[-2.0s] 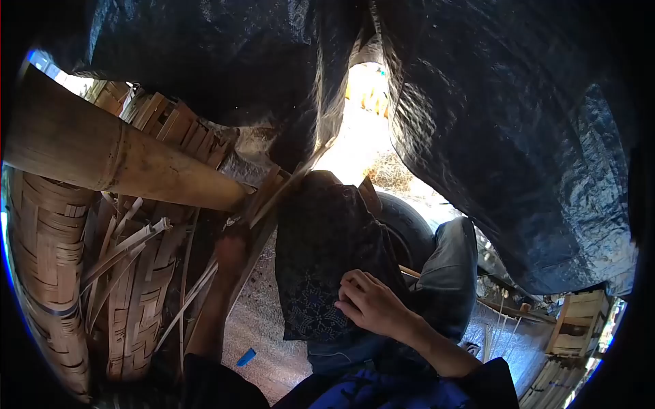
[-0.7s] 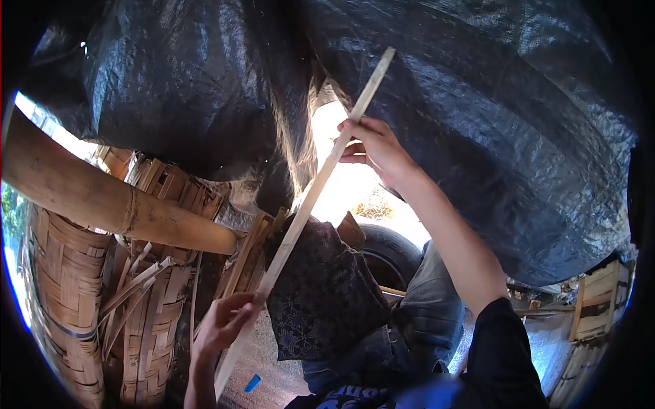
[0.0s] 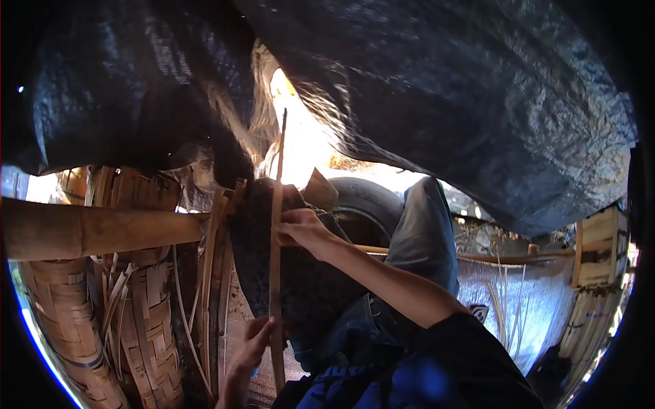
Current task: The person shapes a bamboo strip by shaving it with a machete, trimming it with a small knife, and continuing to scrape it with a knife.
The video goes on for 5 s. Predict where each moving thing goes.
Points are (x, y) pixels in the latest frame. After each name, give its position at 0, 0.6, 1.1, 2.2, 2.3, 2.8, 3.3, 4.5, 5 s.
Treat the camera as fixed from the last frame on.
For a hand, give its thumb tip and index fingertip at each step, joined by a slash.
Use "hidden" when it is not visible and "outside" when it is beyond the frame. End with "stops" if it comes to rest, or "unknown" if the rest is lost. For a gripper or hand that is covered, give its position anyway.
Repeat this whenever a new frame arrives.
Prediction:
long flat bamboo strip: (275, 256) (286, 241) (287, 247) (293, 280) (288, 284) (251, 268) (231, 284) (288, 273) (289, 266)
machete: hidden hidden hidden (311, 246) (304, 229) (360, 128) (387, 109) (302, 233) (297, 236)
left hand: (273, 316)/(283, 327) (288, 281)/(296, 303) (287, 280)/(298, 300) (285, 317)/(297, 331) (279, 326)/(289, 336) (231, 316)/(227, 319) (214, 317)/(206, 310) (294, 357)/(288, 355) (298, 292)/(289, 302)
right hand: (273, 224)/(274, 229) (457, 292)/(461, 287) (431, 365)/(435, 364) (387, 284)/(365, 254) (368, 265)/(346, 232) (410, 178)/(400, 145) (426, 154)/(417, 124) (365, 251)/(346, 230) (342, 256)/(338, 228)

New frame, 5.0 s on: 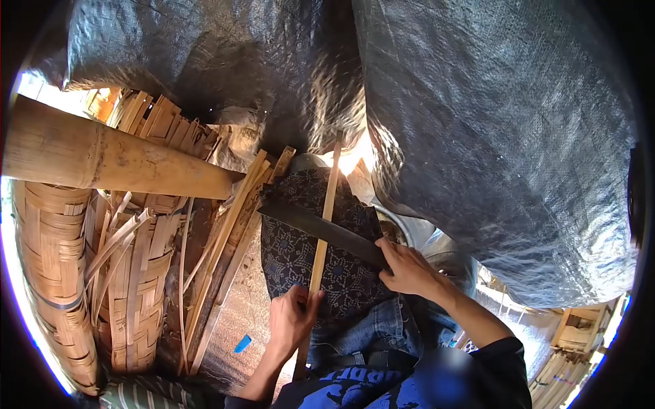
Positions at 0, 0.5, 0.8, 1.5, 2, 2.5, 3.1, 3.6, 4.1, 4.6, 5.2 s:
machete: (336, 236) (329, 256) (331, 255) (333, 259) (331, 255) (331, 257) (326, 243) (336, 238) (347, 185) (379, 202) (333, 255)
left hand: (319, 294)/(306, 301) (318, 315)/(309, 310) (315, 305)/(314, 310) (316, 310)/(312, 308) (314, 294)/(318, 308) (315, 298)/(315, 310) (311, 293)/(307, 303) (320, 287)/(312, 292) (311, 318)/(307, 325) (305, 291)/(314, 302) (309, 283)/(313, 295)
right hand: (373, 271)/(379, 241) (373, 278)/(380, 265) (370, 272)/(386, 268) (362, 276)/(386, 270) (353, 273)/(370, 255) (349, 271)/(378, 267) (341, 257)/(367, 254) (341, 250)/(369, 251) (344, 192)/(362, 200) (388, 240)/(402, 239) (350, 268)/(379, 264)

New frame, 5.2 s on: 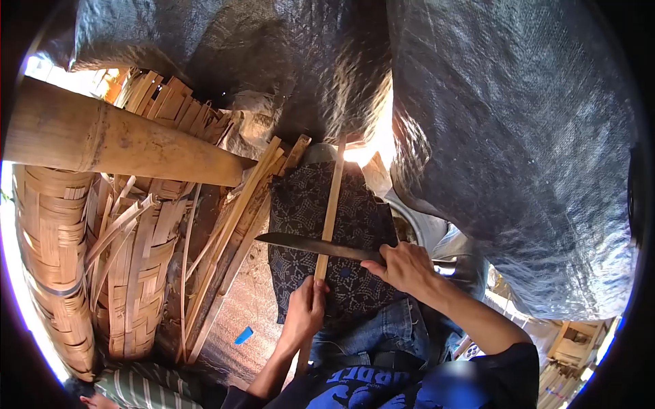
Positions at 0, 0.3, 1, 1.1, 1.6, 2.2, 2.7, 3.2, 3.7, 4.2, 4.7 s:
machete: (346, 252) (359, 203) (367, 207) (355, 232) (346, 249) (341, 244) (339, 236) (338, 234) (366, 230) (355, 235) (361, 220)
left hand: (319, 280)/(322, 292) (321, 300)/(323, 312) (317, 283)/(326, 299) (312, 273)/(322, 291) (318, 278)/(329, 294) (313, 279)/(324, 295) (314, 272)/(322, 287) (314, 289)/(321, 304) (322, 277)/(329, 296) (318, 284)/(325, 301) (321, 275)/(329, 293)
right hand: (363, 266)/(392, 263) (364, 218)/(387, 226) (403, 241)/(412, 245) (391, 253)/(408, 256) (367, 264)/(392, 259) (358, 261)/(384, 256) (349, 250)/(378, 252) (349, 248)/(378, 252) (386, 250)/(414, 261) (364, 248)/(390, 256) (372, 235)/(395, 245)

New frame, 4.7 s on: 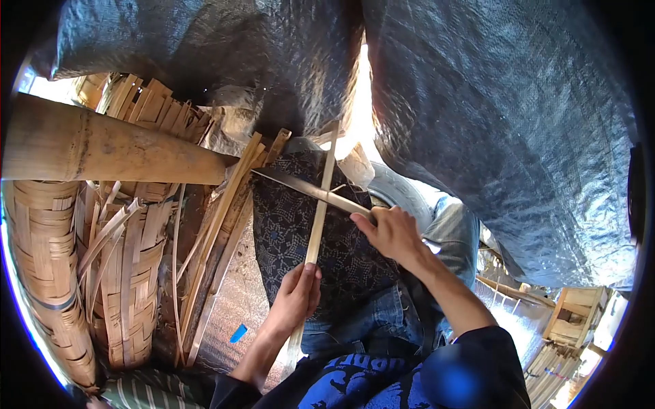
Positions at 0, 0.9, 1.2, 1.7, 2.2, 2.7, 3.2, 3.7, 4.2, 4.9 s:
long flat bamboo strip: (314, 243) (311, 251) (315, 250) (310, 255) (318, 249) (317, 280) (291, 264) (316, 251) (316, 252) (312, 280)
machete: (343, 203) (320, 199) (333, 200) (320, 199) (343, 190) (330, 178) (368, 164) (341, 222) (338, 231) (351, 182)
left hand: (308, 260)/(318, 277) (307, 276)/(316, 290) (312, 265)/(319, 281) (305, 282)/(317, 296) (313, 261)/(322, 272) (309, 310)/(319, 323) (289, 294)/(296, 303) (314, 268)/(314, 277) (312, 274)/(314, 284) (305, 332)/(304, 339)
right hand: (355, 217)/(378, 226) (329, 209)/(356, 218) (346, 214)/(367, 223) (329, 210)/(355, 221) (354, 206)/(373, 213) (330, 191)/(352, 204) (379, 169)/(404, 207) (355, 238)/(388, 243) (357, 251)/(387, 255) (358, 196)/(371, 203)

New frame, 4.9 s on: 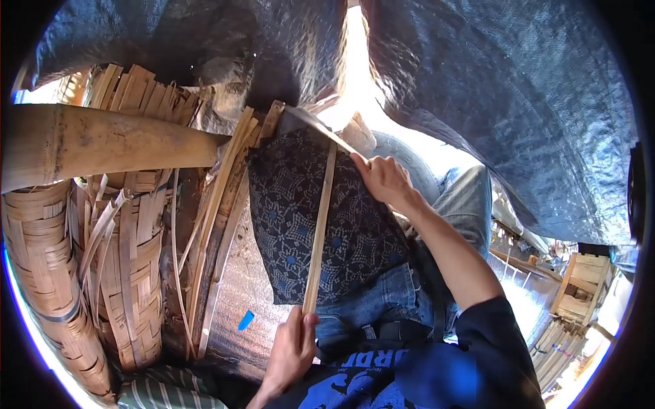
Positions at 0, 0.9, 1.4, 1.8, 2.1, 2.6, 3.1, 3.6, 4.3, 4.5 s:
long flat bamboo strip: (316, 258) (319, 232) (319, 236) (319, 237) (315, 244) (316, 250) (316, 236) (319, 244) stops
machete: (351, 151) (354, 210) (336, 193) (352, 198) (332, 197) (339, 201) (340, 193) (334, 196) (339, 189) (349, 191)
left hand: (312, 316)/(312, 323) (321, 262)/(314, 261) (320, 270)/(313, 269) (322, 268)/(315, 267) (318, 279)/(311, 277) (320, 287)/(311, 288) (318, 243)/(308, 250) (323, 263)/(313, 269) (316, 261)/(306, 267) (322, 266)/(312, 272)
right hand: (359, 165)/(374, 172) (363, 223)/(395, 229) (337, 202)/(370, 213) (356, 208)/(385, 217) (334, 206)/(366, 214) (342, 210)/(376, 213) (341, 206)/(375, 208) (335, 204)/(368, 209) (338, 202)/(371, 205) (350, 201)/(382, 207)

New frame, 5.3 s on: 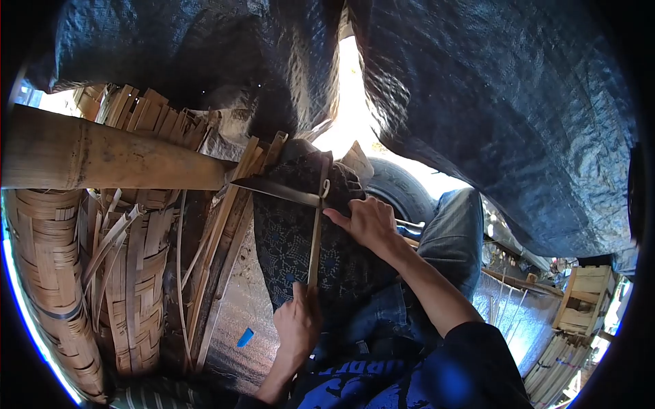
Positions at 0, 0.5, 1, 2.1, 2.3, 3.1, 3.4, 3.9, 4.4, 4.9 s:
long flat bamboo strip: (312, 271) (308, 271) (308, 269) (314, 259) (315, 257) (317, 249) (315, 236) (315, 249) (319, 246) (315, 252)
machete: (327, 203) (327, 203) (338, 205) (340, 237) (336, 238) (402, 186) (376, 190) (342, 232) (341, 223) (340, 216)
left hand: (314, 291)/(305, 295) (309, 293)/(302, 299) (310, 292)/(304, 298) (312, 282)/(315, 291) (314, 282)/(316, 291) (313, 275)/(320, 288) (315, 241)/(325, 260) (313, 256)/(326, 278) (316, 252)/(329, 272) (312, 266)/(325, 285)
right hand: (329, 214)/(361, 220) (330, 211)/(361, 218) (343, 212)/(372, 218) (395, 265)/(411, 252) (392, 255)/(405, 240) (425, 242)/(424, 253) (406, 265)/(417, 259) (397, 273)/(403, 257) (394, 258)/(384, 230) (376, 235)/(387, 247)

